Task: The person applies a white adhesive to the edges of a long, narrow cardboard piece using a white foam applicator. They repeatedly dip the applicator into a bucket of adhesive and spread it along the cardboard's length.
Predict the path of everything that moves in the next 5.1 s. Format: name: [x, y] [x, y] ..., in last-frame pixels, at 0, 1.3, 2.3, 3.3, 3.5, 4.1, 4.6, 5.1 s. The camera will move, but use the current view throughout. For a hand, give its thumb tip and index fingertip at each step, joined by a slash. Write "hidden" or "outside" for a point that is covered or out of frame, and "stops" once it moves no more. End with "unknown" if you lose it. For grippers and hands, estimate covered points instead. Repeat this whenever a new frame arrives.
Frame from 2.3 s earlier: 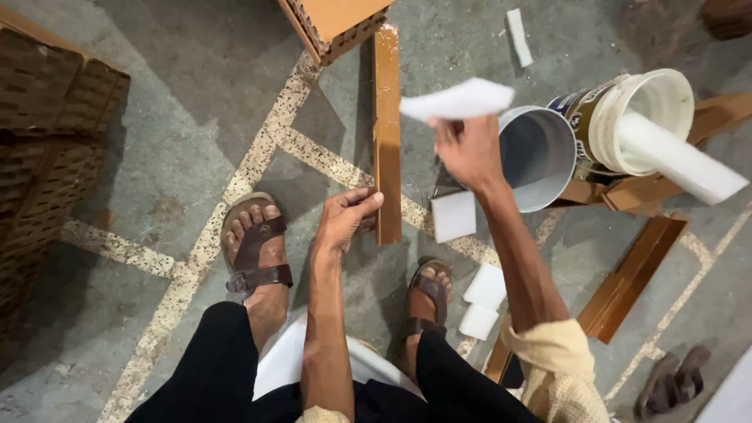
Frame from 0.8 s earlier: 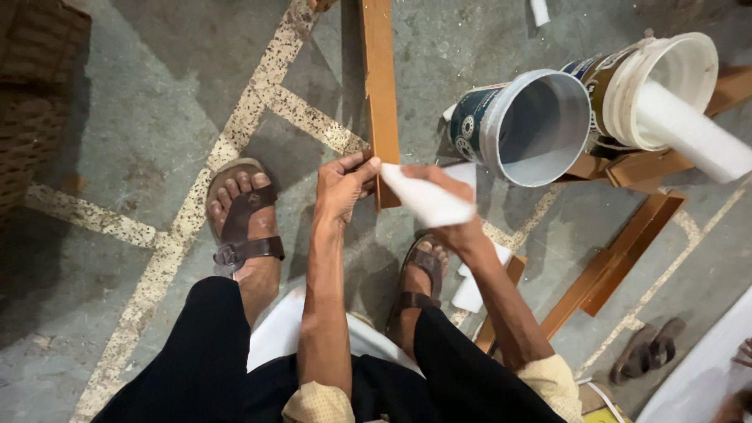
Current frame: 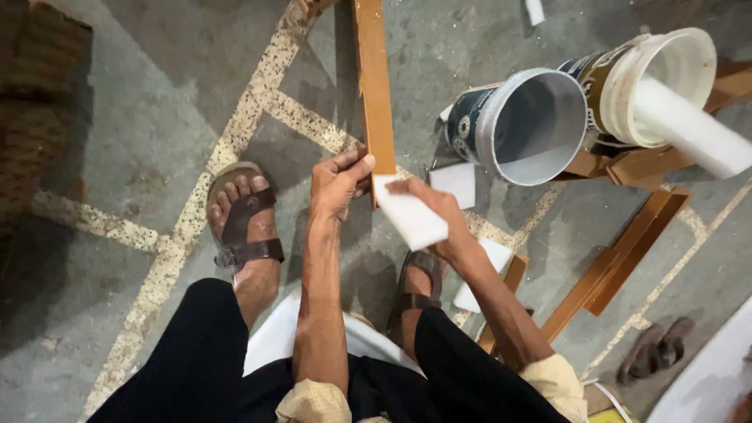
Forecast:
white foam applicator strip: [409, 214] [571, 145] [583, 115] [495, 185] [471, 200] [501, 193] [544, 262] [525, 245]
notched brown cardboard angle strip: [374, 92] [352, 191] [380, 148] [406, 137] [419, 137] [418, 139] [441, 145] [444, 144]
left hand: [369, 159]/[369, 152] [287, 155]/[305, 158] [300, 163]/[307, 118] [374, 160]/[340, 98] [387, 163]/[357, 102] [411, 181]/[393, 119] [426, 189]/[405, 137] [418, 175]/[399, 128]
right hand: [400, 207]/[391, 189] [543, 148]/[545, 134] [557, 144]/[553, 141] [460, 187]/[457, 186] [438, 192]/[440, 187] [447, 184]/[447, 158] [495, 212]/[513, 178] [477, 206]/[485, 186]

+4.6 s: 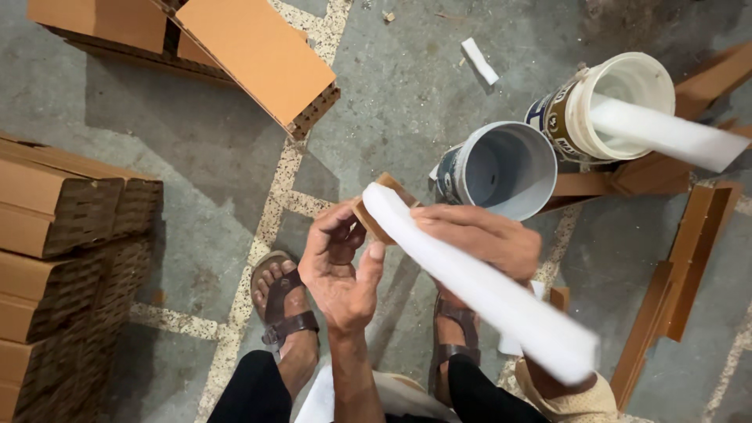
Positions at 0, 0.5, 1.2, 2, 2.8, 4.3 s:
white foam applicator strip: [476, 282] [475, 270] [523, 285] [578, 266] [483, 240] [372, 135]
notched brown cardboard angle strip: [381, 207] [385, 205] [391, 201] [424, 211] [407, 181] [379, 220]
left hand: [378, 243]/[351, 208] [371, 234]/[347, 203] [388, 231]/[359, 197] [425, 242]/[399, 204] [402, 206]/[403, 187] [378, 245]/[389, 245]
right hand: [427, 249]/[427, 220] [427, 247]/[426, 229] [456, 238]/[463, 221] [481, 225]/[494, 204] [437, 221]/[441, 211] [390, 158]/[372, 147]

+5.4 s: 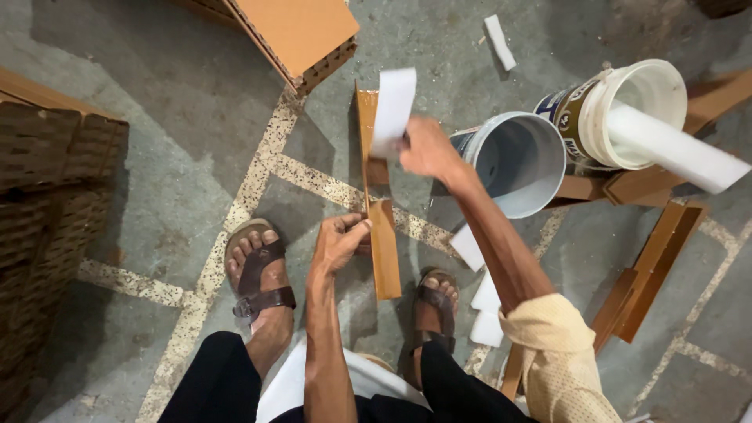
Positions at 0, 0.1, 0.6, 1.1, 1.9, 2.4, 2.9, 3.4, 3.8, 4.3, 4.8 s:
white foam applicator strip: [392, 112] [398, 136] [523, 154] [469, 163] [502, 218] [418, 237] [442, 216] [420, 207] [421, 258] [446, 229] [451, 219]
notched brown cardboard angle strip: [376, 194] [380, 193] [383, 196] [384, 202] [395, 199] [389, 196] [391, 197] [386, 191] stops
left hand: [369, 220]/[376, 223] [373, 219]/[377, 221] [364, 223]/[368, 229] [384, 228]/[397, 223] [391, 242]/[400, 239] [391, 243]/[396, 240] [389, 246]/[388, 233] [386, 243]/[386, 233] [378, 239]/[380, 226] stops
right hand: [401, 146]/[392, 133] [404, 165]/[398, 154] [502, 166]/[498, 151] [472, 185]/[471, 178] [475, 247]/[477, 242] [408, 237]/[414, 212] [425, 218]/[429, 215] [409, 218]/[398, 212] [421, 268]/[408, 261] [432, 223]/[427, 218] [437, 242]/[428, 231]

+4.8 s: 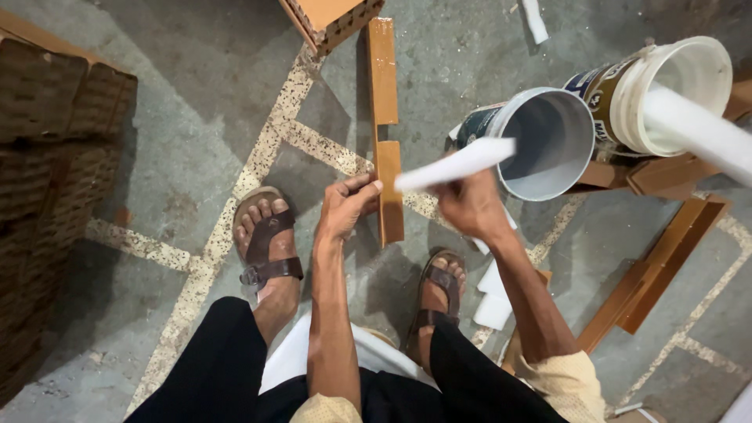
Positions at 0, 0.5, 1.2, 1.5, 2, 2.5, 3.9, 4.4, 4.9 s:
white foam applicator strip: [456, 165] [411, 155] [439, 226] [419, 275] [411, 217] [470, 242] [399, 238] [497, 259] [522, 267]
notched brown cardboard angle strip: [384, 132] [383, 124] [378, 118] [376, 120] [374, 118] [372, 119] [369, 117] [385, 125] outside
left hand: [376, 186]/[378, 176] [374, 180]/[380, 171] [373, 172]/[376, 163] [372, 172]/[374, 162] [372, 171]/[373, 159] [367, 170]/[371, 162] [362, 173]/[363, 151] [368, 179]/[369, 154] [409, 22]/[409, 26]
right hand: [440, 188]/[431, 176] [414, 171]/[400, 164] [424, 212]/[421, 198] [414, 260]/[404, 239] [405, 210]/[397, 186] [427, 236]/[434, 218] [401, 231]/[398, 205] [460, 250]/[460, 243] [492, 257]/[496, 248]

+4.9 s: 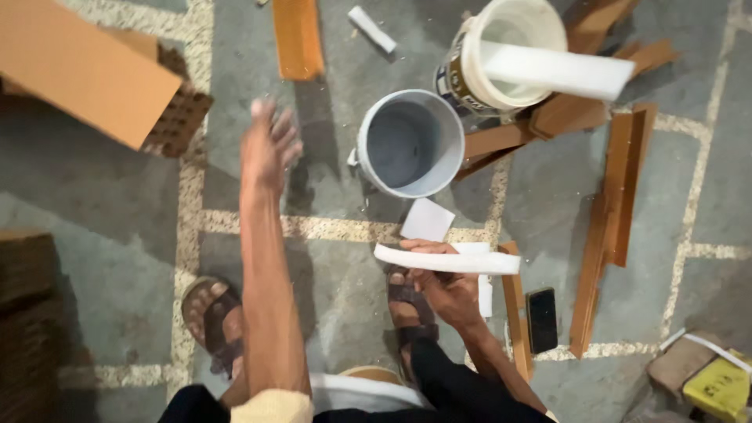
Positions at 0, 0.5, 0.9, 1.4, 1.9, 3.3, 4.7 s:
white foam applicator strip: [447, 261] [609, 203] [633, 126] [596, 197] [551, 231] [531, 218] [534, 147]
notched brown cardboard angle strip: hidden [574, 112] [574, 112] [567, 156] [497, 232] [491, 246] [440, 144]
brown cardboard angle strip: hidden hidden hidden [558, 158] [491, 234] stops
left hand: [258, 101]/[273, 98] [278, 183]/[296, 179] [275, 185]/[291, 181] [275, 181]/[294, 177] [256, 180]/[273, 175] [260, 180]/[276, 175] [406, 211]/[388, 198]
right hand: [418, 263]/[416, 254] [578, 189]/[600, 190] [592, 131]/[653, 141] [549, 210]/[619, 211] [502, 242]/[582, 240] [499, 241]/[561, 228] [432, 174]/[575, 105]

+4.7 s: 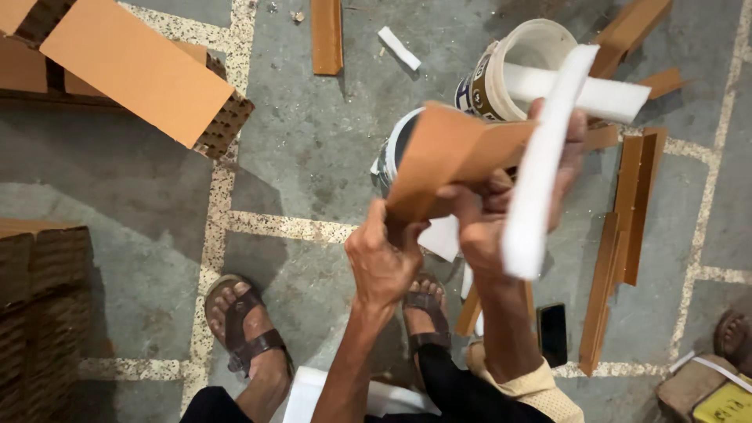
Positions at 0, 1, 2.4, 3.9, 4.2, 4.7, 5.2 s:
white foam applicator strip: [543, 162] [412, 220] [416, 151] [438, 107] [467, 86] [544, 142] [496, 121]
notched brown cardboard angle strip: [452, 159] [324, 160] [335, 223] [395, 182] [403, 170] [387, 170] [381, 176]
left hand: [419, 222]/[403, 209] [350, 208]/[342, 189] [347, 258]/[360, 243] [371, 265]/[383, 210] [366, 270]/[384, 211] [358, 266]/[371, 209] [370, 272]/[372, 209]
right hand: [446, 186]/[580, 124] [387, 251]/[452, 189] [428, 168]/[434, 179] [432, 97]/[438, 66] [438, 101]/[458, 67] [477, 140]/[481, 119] [438, 138]/[449, 113]

